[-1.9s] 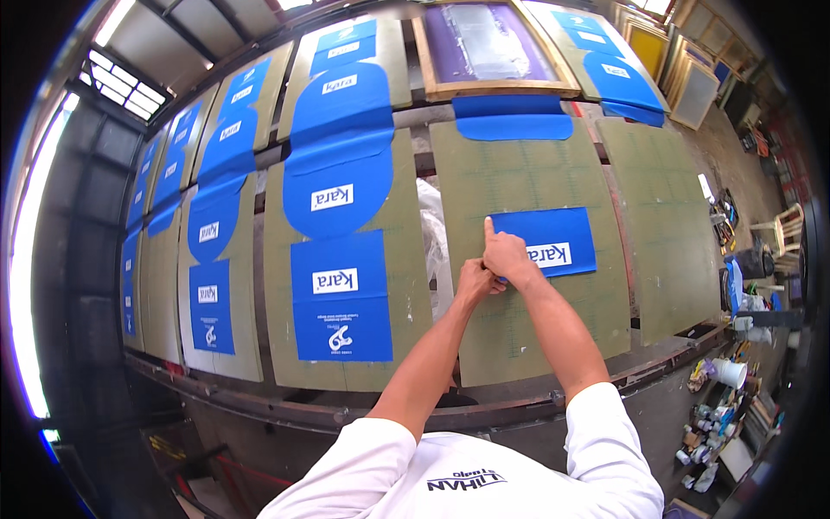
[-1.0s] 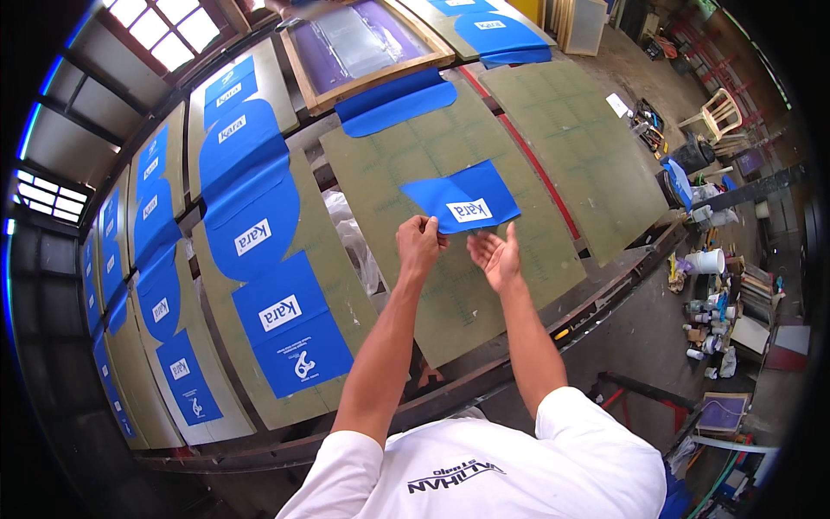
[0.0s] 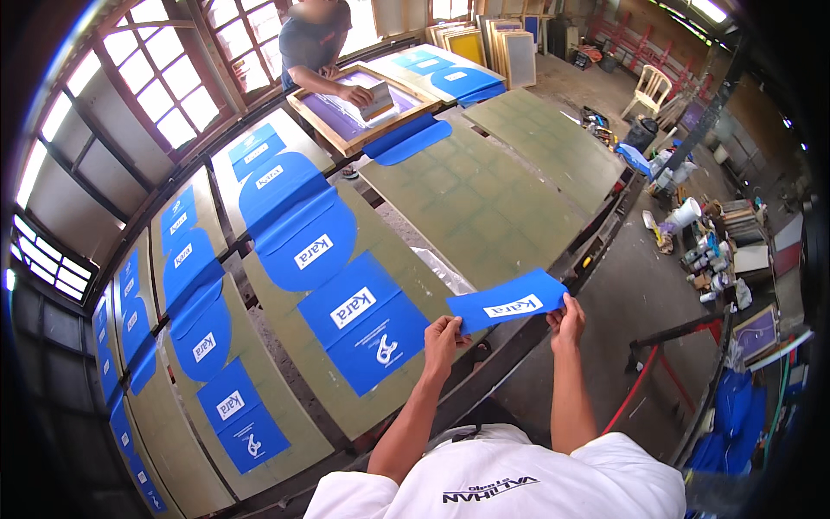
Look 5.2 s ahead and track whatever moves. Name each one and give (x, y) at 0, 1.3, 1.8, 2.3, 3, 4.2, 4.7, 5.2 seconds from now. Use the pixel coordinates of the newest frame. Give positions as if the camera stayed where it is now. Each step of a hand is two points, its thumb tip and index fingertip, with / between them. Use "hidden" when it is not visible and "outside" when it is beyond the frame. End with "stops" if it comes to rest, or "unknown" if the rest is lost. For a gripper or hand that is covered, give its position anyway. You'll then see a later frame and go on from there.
blue rectangular Kara fabric piece: (508, 301) hidden hidden outside stops
left hand: (456, 317)/(460, 326) outside unknown

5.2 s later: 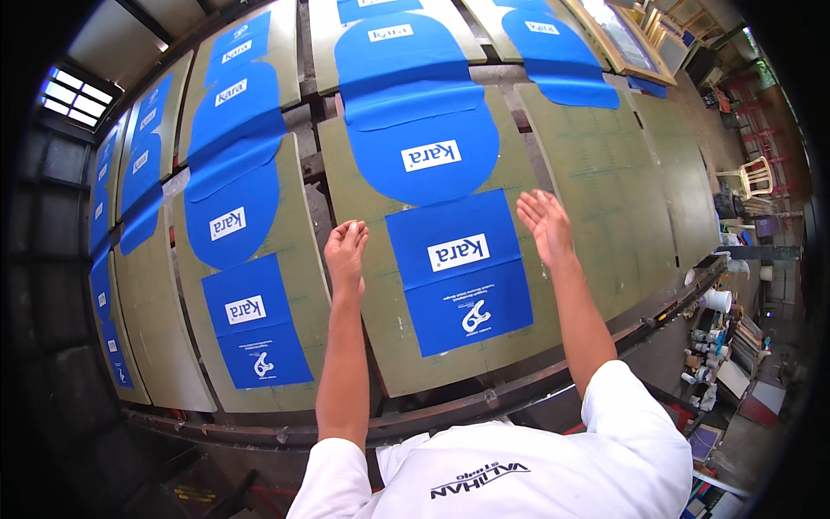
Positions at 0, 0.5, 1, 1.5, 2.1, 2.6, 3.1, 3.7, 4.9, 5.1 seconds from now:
large rounded blue Kara fabric panel: (424, 140) (424, 140) (424, 140) (424, 138) (448, 105) outside outside outside outside outside
left hand: (351, 224)/(355, 223) (366, 183)/(374, 194) (384, 177)/(381, 187) (393, 178)/(395, 189) (368, 166)/(376, 182) outside/(414, 518) outside outside outside outside
right hand: (541, 194)/(534, 191) (514, 160)/(495, 168) (486, 160)/(494, 165) (478, 159)/(480, 167) (547, 139)/(550, 154) outside outside outside outside outside

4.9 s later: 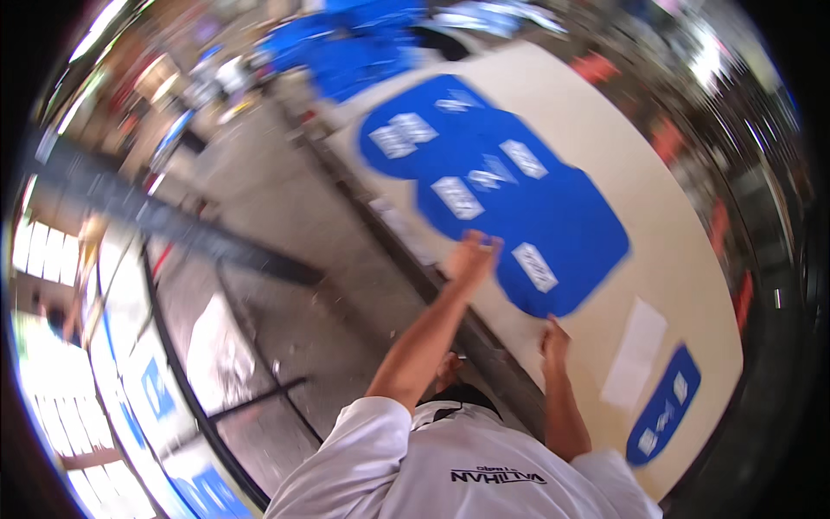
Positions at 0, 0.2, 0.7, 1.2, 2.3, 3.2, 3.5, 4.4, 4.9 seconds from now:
blue rectangular Kara fabric piece: (153, 393) (153, 393) (153, 393) (153, 393) (153, 396) (158, 358) (233, 378) (578, 236) (562, 248)
left hand: (496, 245)/(482, 245) (413, 321)/(410, 317) (203, 454)/(206, 449) (174, 425)/(177, 421) (166, 405)/(171, 395) (153, 390)/(160, 397) (185, 355)/(192, 360) (537, 206)/(532, 213) (522, 221)/(513, 225)
right hand: (550, 321)/(544, 323) (525, 320)/(522, 321) (207, 412)/(212, 411) (142, 348)/(149, 346) (140, 374)/(137, 370) (166, 343)/(165, 339) (281, 407)/(281, 404) (597, 291)/(597, 288) (574, 293)/(574, 295)

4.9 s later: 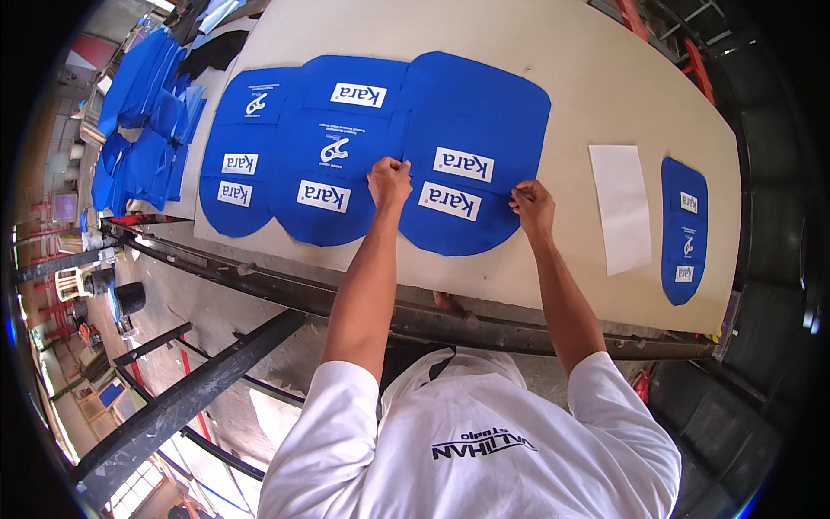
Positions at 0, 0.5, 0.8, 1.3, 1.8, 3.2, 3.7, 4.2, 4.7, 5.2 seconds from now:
blue rectangular fabric piece with 39 logo: (281, 501) (281, 501) (281, 501) (281, 501) (281, 501) (281, 515) (264, 508) (345, 476) (499, 93) (476, 116)
left hand: (406, 160)/(401, 170) (330, 349)/(341, 350) (296, 500)/(300, 495) (304, 502)/(306, 503) (301, 494)/(303, 501) (304, 502)/(301, 499) (291, 518)/(289, 511) (281, 456)/(290, 450) (417, 76)/(417, 85) (418, 119)/(412, 130)
right hand: (514, 190)/(516, 190) (403, 280)/(411, 283) (296, 451)/(299, 448) (252, 483)/(251, 479) (260, 480)/(255, 477) (260, 504)/(259, 503) (260, 493)/(259, 488) (442, 452)/(442, 446) (589, 122)/(585, 118) (528, 152)/(531, 151)

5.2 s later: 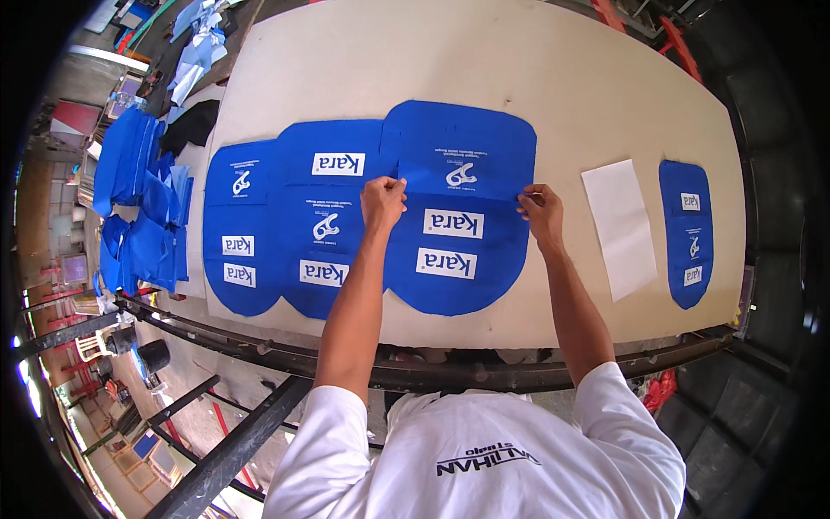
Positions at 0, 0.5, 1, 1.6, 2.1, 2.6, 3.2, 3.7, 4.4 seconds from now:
left hand: (406, 177)/(403, 189) (363, 196)/(368, 217) (253, 350)/(229, 365) (293, 371)/(263, 366) (443, 437)/(434, 419) outside outside outside outside
right hand: (522, 194)/(526, 190) (489, 196)/(490, 204) (247, 307)/(233, 274) (324, 231)/(319, 189) (431, 351)/(424, 335) outside outside outside outside

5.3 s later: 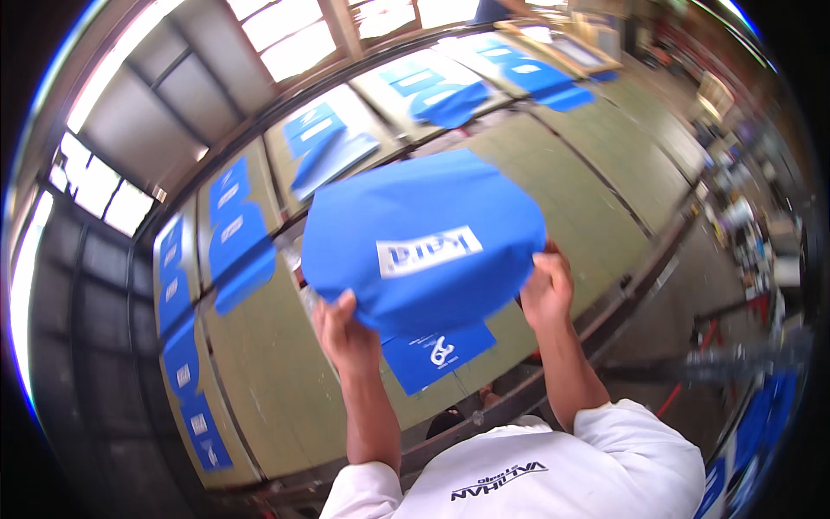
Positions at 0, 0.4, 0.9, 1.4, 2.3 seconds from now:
large rounded blue Kara fabric panel: (423, 236) outside hidden hidden outside
left hand: (346, 296)/(338, 283) outside/(615, 501) unknown
right hand: (539, 253)/(531, 246) outside unknown

